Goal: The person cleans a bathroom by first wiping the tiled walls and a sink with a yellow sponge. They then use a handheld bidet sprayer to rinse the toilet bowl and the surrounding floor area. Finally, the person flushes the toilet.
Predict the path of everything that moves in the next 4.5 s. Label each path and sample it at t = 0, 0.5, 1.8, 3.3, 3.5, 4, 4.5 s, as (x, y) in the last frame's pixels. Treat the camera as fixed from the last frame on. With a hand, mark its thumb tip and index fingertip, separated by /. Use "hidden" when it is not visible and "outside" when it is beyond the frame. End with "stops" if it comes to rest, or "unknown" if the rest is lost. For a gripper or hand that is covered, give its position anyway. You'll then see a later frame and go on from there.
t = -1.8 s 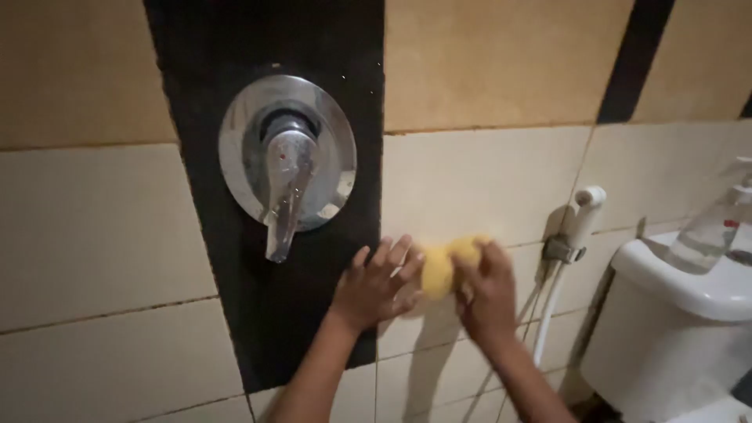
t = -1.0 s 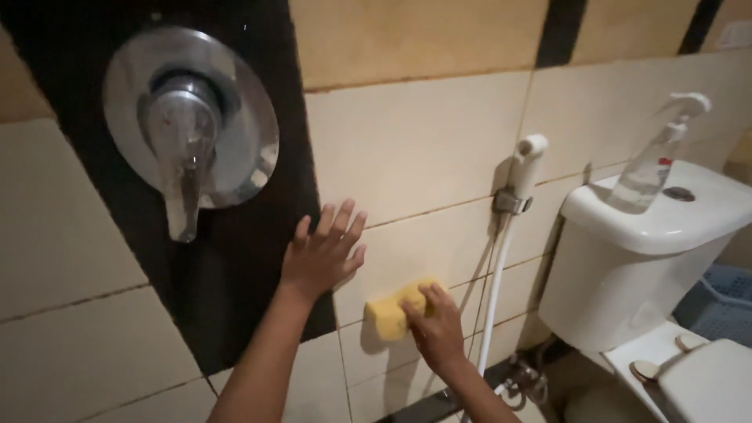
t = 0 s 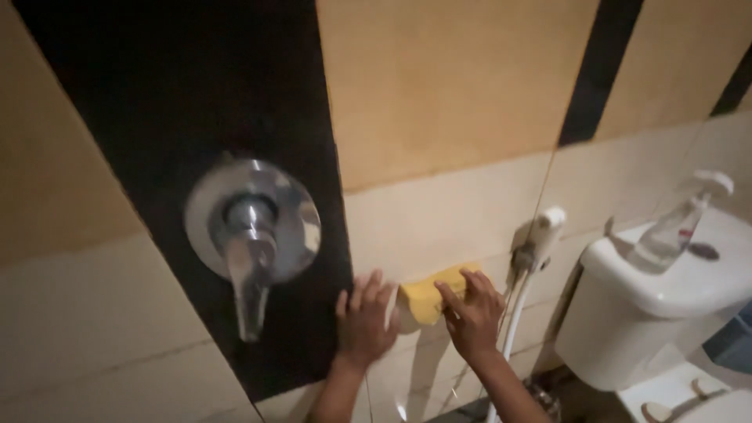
yellow sponge: (438, 293) (481, 111) (540, 352) (653, 325) (674, 302) (677, 292) (648, 276)
clear spray bottle: (674, 231) (674, 231) (674, 231) (674, 231) (674, 231) (674, 231) (658, 250)
left hand: (395, 310)/(388, 283) (455, 220)/(445, 162) (529, 396)/(506, 300) (657, 363)/(632, 284) (679, 336)/(650, 266) (685, 322)/(654, 267) (649, 305)/(628, 246)
right hand: (445, 305)/(441, 283) (492, 145)/(486, 88) (613, 413)/(559, 283) (744, 273)/(733, 210) outside (706, 273)/(702, 224) (682, 264)/(665, 216)

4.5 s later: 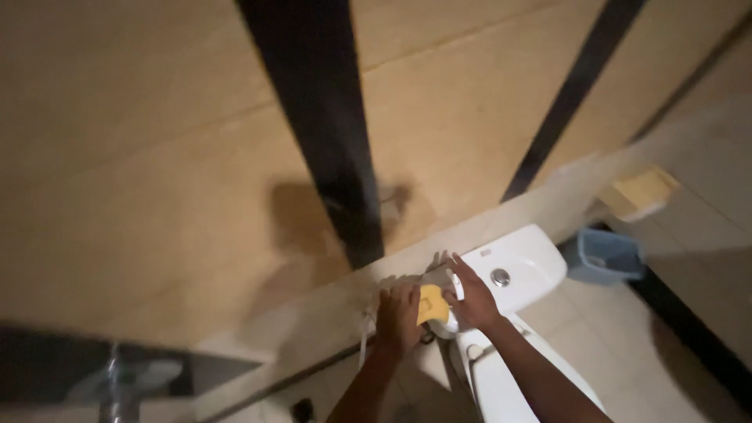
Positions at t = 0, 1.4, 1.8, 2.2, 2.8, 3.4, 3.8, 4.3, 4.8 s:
yellow sponge: (421, 304) outside outside outside hidden hidden outside outside outside
clear spray bottle: (442, 280) outside outside outside hidden hidden hidden outside outside
left hand: (417, 323)/(413, 282) outside unknown
right hand: (444, 297)/(448, 258) outside outside outside unknown

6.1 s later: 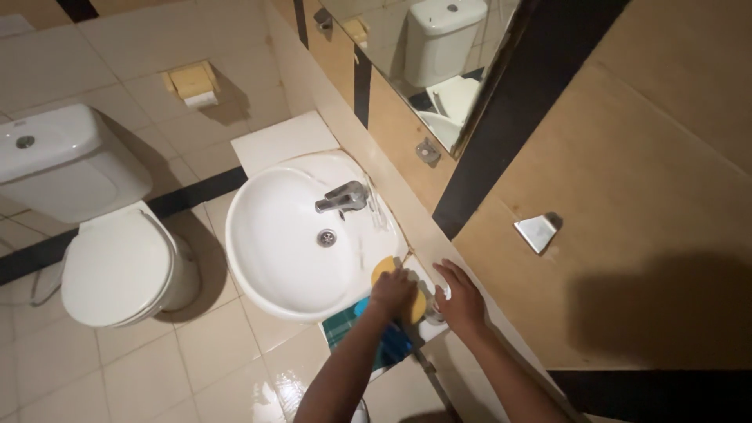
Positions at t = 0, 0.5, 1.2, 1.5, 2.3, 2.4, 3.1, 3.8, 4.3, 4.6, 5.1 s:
clear spray bottle: (436, 305) (429, 318) (456, 339) hidden hidden hidden hidden hidden hidden hidden hidden
left hand: (413, 293)/(411, 284) (400, 301)/(407, 283) (309, 364)/(301, 335) outside outside outside/(9, 422) (31, 199)/(1, 176) outside outside outside outside
right hand: (437, 287)/(438, 263) (425, 298)/(426, 276) (304, 351)/(293, 322) outside/(190, 396) outside outside/(10, 398) (50, 202)/(28, 176) (4, 142)/outside outside outside outside

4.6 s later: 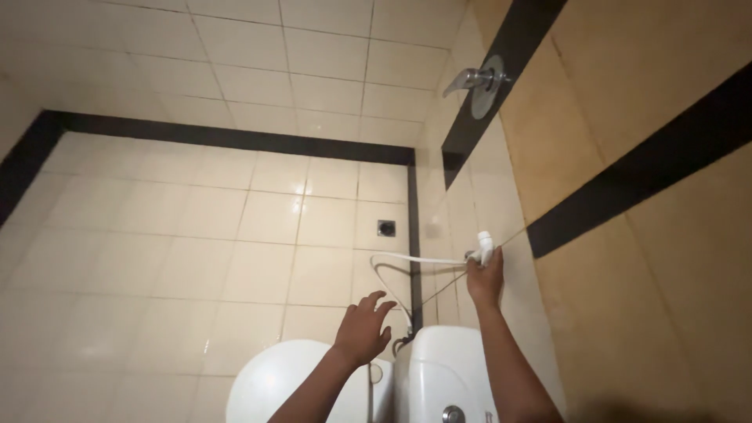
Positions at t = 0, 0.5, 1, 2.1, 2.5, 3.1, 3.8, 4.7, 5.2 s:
white handheld bidet sprayer: (484, 248) (490, 249) (412, 294) outside outside (431, 416) (403, 411) outside outside
left hand: (387, 332)/(393, 304) (345, 339)/(348, 314) (387, 333)/(384, 290) outside/(369, 414) outside outside/(408, 401) outside/(406, 390) outside/(411, 411) outside/(419, 413)
right hand: (470, 257)/(500, 245) (478, 246)/(491, 248) (401, 286)/(412, 285) (397, 404)/(387, 412) outside (442, 397)/(430, 398) outside/(427, 400) outside/(426, 417) outside/(432, 420)

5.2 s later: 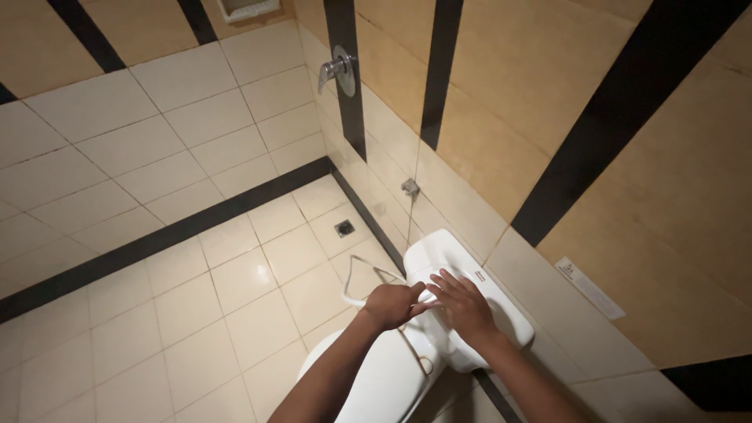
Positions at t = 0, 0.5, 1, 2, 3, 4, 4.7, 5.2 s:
white handheld bidet sprayer: (423, 296) (418, 284) (407, 279) (434, 294) (396, 294) (455, 316) (471, 298) (432, 283)
left hand: (431, 306)/(420, 290) (427, 293)/(415, 280) (416, 290)/(406, 275) (436, 306)/(428, 290) (399, 304)/(391, 289) (460, 328)/(450, 311) (476, 310)/(465, 294) (440, 294)/(423, 285)
right hand: (442, 303)/(429, 285) (435, 289)/(427, 272) (424, 285)/(413, 269) (453, 305)/(441, 283) (412, 300)/(398, 282) (475, 319)/(461, 304) (487, 305)/(480, 288) (443, 289)/(436, 273)

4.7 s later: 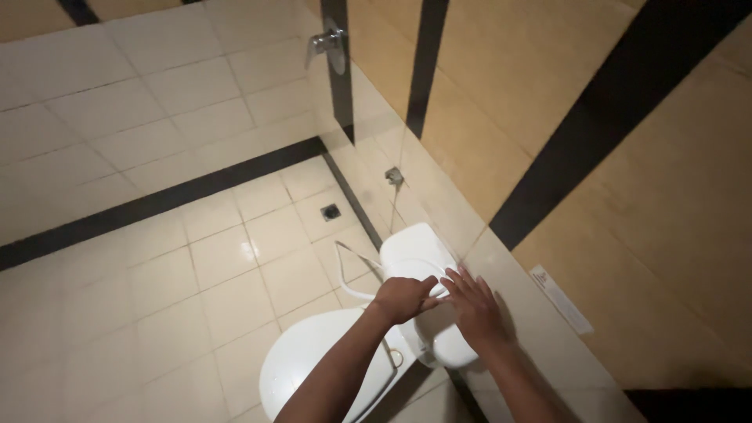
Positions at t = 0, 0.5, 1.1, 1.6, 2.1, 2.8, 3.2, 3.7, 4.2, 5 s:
white handheld bidet sprayer: (436, 289) (398, 273) (393, 270) (411, 270) (404, 264) (351, 284) (323, 304) (347, 271) (355, 260) (292, 275)
left hand: (440, 302)/(431, 285) (404, 284)/(389, 274) (400, 283)/(384, 273) (415, 281)/(401, 269) (409, 275)/(394, 265) (356, 298)/(342, 289) (333, 317)/(314, 310) (352, 287)/(336, 277) (359, 277)/(343, 267) (296, 289)/(285, 284)
right hand: (450, 298)/(444, 280) (408, 279)/(402, 263) (405, 276)/(397, 260) (422, 276)/(416, 261) (415, 269)/(407, 253) (363, 288)/(348, 277) (338, 306)/(319, 297) (359, 278)/(343, 264) (368, 270)/(353, 253) (313, 279)/(289, 271)

